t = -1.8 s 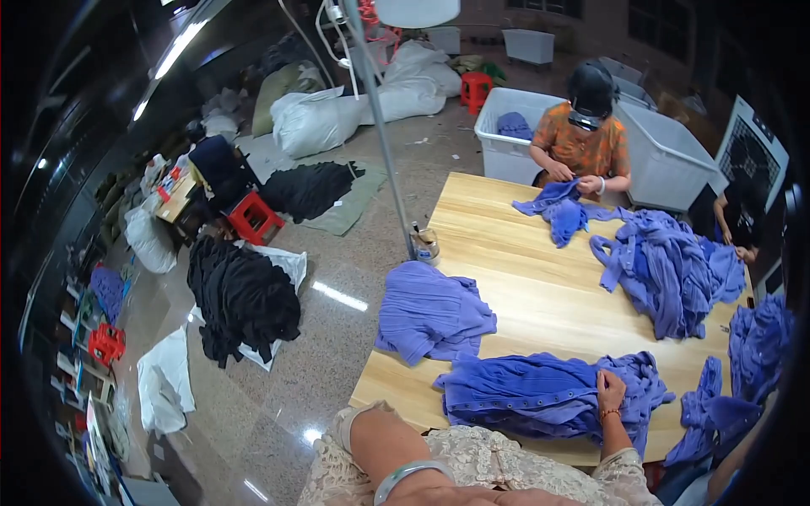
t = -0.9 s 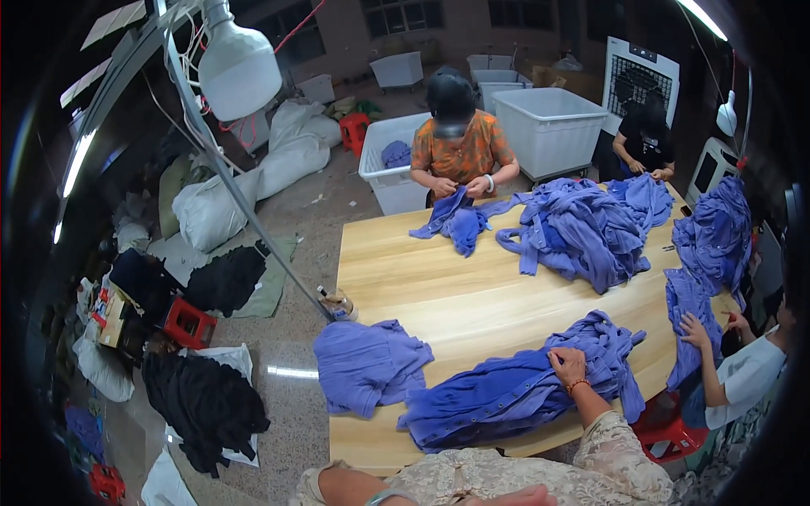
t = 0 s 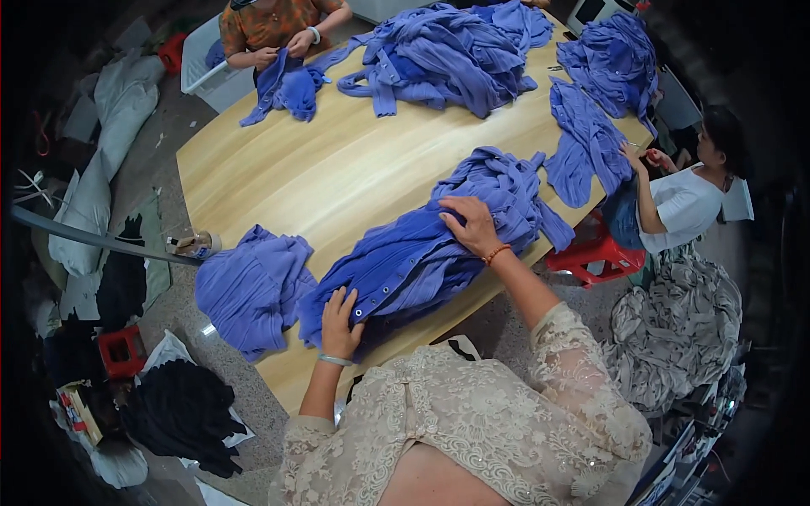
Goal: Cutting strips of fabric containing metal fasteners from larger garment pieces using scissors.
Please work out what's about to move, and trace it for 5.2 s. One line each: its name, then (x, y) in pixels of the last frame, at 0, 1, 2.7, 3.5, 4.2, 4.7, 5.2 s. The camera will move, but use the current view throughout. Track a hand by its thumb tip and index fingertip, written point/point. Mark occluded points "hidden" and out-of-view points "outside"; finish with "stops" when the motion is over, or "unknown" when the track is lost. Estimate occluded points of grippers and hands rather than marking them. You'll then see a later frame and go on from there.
blue ribbed garment with metal fasteners: (408, 259) (415, 271) (417, 260) (415, 256) (407, 258) (426, 256) (421, 257)
left hand: (359, 321)/(355, 291) (358, 353)/(358, 349) (322, 296)/(319, 291) (309, 332)/(309, 328) (300, 343)/(301, 327) (323, 335)/(326, 328) (320, 342)/(323, 337)
right hand: (444, 217)/(443, 205) (510, 253)/(521, 249) (483, 205)/(464, 195) (518, 193)/(520, 190) (459, 212)/(453, 200) (528, 213)/(523, 209) (548, 207)/(543, 204)

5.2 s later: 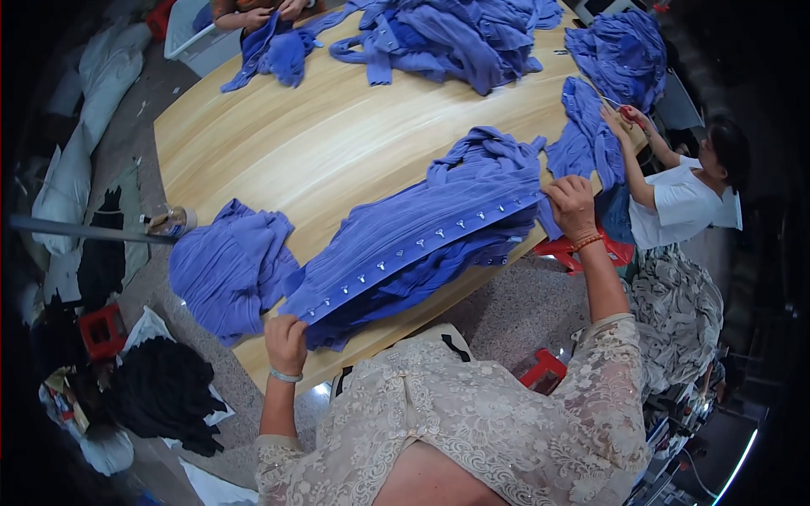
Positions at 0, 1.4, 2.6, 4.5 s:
blue ribbed garment with metal fasteners: (411, 240) (365, 261) (394, 253) (396, 248)
left hand: (301, 328)/(304, 323) (316, 322)/(312, 307) (299, 313)/(302, 315) (318, 312)/(319, 311)
right hand: (549, 198)/(544, 194) (399, 242)/(396, 229) (529, 214)/(534, 196) (484, 211)/(481, 190)

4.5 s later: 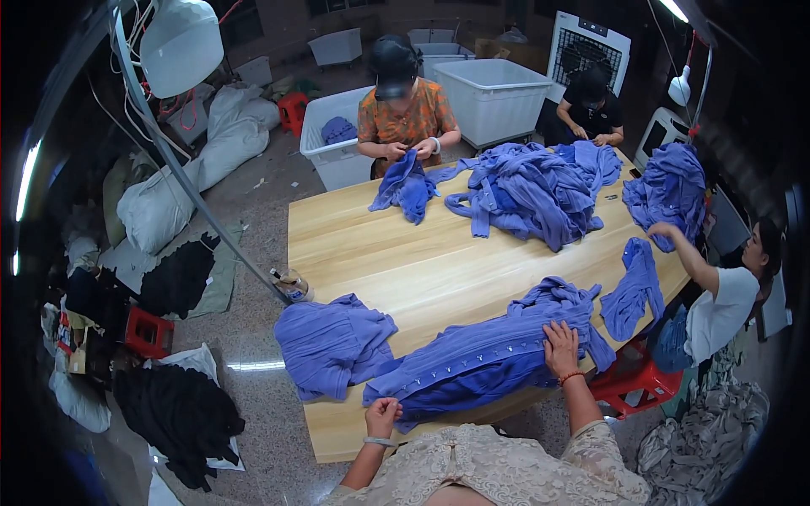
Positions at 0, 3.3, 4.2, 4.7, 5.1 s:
blue ribbed garment with metal fasteners: (475, 361) (500, 345) stops
left hand: (394, 400)/(395, 400) (525, 355)/(525, 338) (544, 354)/(541, 326) stops
right hand: (546, 343)/(546, 327) (672, 304)/(662, 297) (546, 324)/(541, 319) stops

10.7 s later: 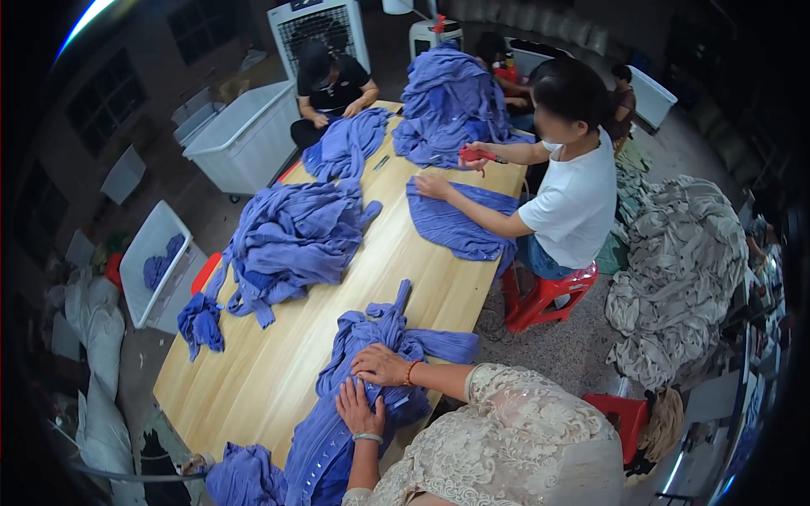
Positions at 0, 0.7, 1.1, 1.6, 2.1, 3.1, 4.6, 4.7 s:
blue ribbed garment with metal fasteners: (329, 424) (329, 424) (329, 424) (329, 424) (329, 424) (329, 424) (354, 420) (354, 421)
red-handled scissors: (463, 154) (463, 154) (462, 228) (445, 273) (416, 354) (367, 389) (320, 442) (318, 444)
left hand: (380, 399)/(358, 381) (376, 402)/(356, 381) (374, 412)/(355, 392) (385, 403)/(365, 382) (414, 387)/(401, 362) unknown
right hand: (361, 376)/(356, 372) (502, 253)/(501, 226) (476, 231)/(478, 217) (467, 280)/(464, 271) (466, 345)/(456, 339) (430, 379)/(431, 366) (380, 415)/(373, 406) (377, 417)/(370, 408)

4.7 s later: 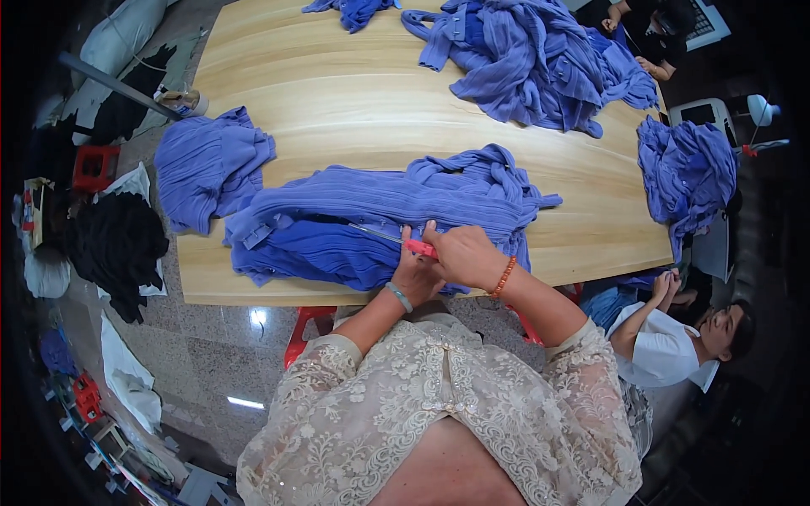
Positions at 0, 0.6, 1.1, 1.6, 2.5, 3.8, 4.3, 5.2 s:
blue ribbed garment with metal fasteners: (380, 218) (355, 222) (355, 222) (355, 222) (355, 222) (347, 193) (361, 99) (336, 89)
red-handled scissors: (405, 243) (459, 258) (371, 217) (389, 220) (301, 197) (510, 189) (492, 52) (379, 114)
left hand: (445, 273)/(452, 242) (392, 256)/(385, 219) (397, 262)/(390, 224) (318, 213)/(304, 189) (323, 222)/(306, 200) (188, 135)/(190, 128) (239, 64)/(235, 54) (302, 146)/(299, 145)
right hand: (432, 258)/(434, 242) (473, 275)/(477, 261) (386, 234)/(399, 221) (395, 242)/(405, 229) (315, 212)/(331, 202) (515, 227)/(520, 222) (492, 89)/(505, 86) (407, 144)/(411, 140)

